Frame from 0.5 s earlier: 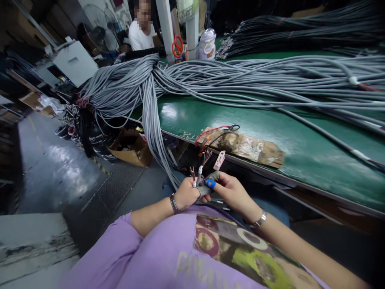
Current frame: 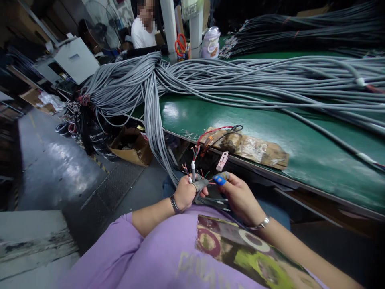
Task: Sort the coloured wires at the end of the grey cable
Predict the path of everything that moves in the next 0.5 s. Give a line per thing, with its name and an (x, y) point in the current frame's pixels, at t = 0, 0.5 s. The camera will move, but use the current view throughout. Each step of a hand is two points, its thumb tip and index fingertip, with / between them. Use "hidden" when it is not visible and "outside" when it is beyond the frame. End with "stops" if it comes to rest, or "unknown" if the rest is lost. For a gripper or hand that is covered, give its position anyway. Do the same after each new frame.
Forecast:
right hand: (216, 177)/(220, 182) (232, 165)/(220, 171)

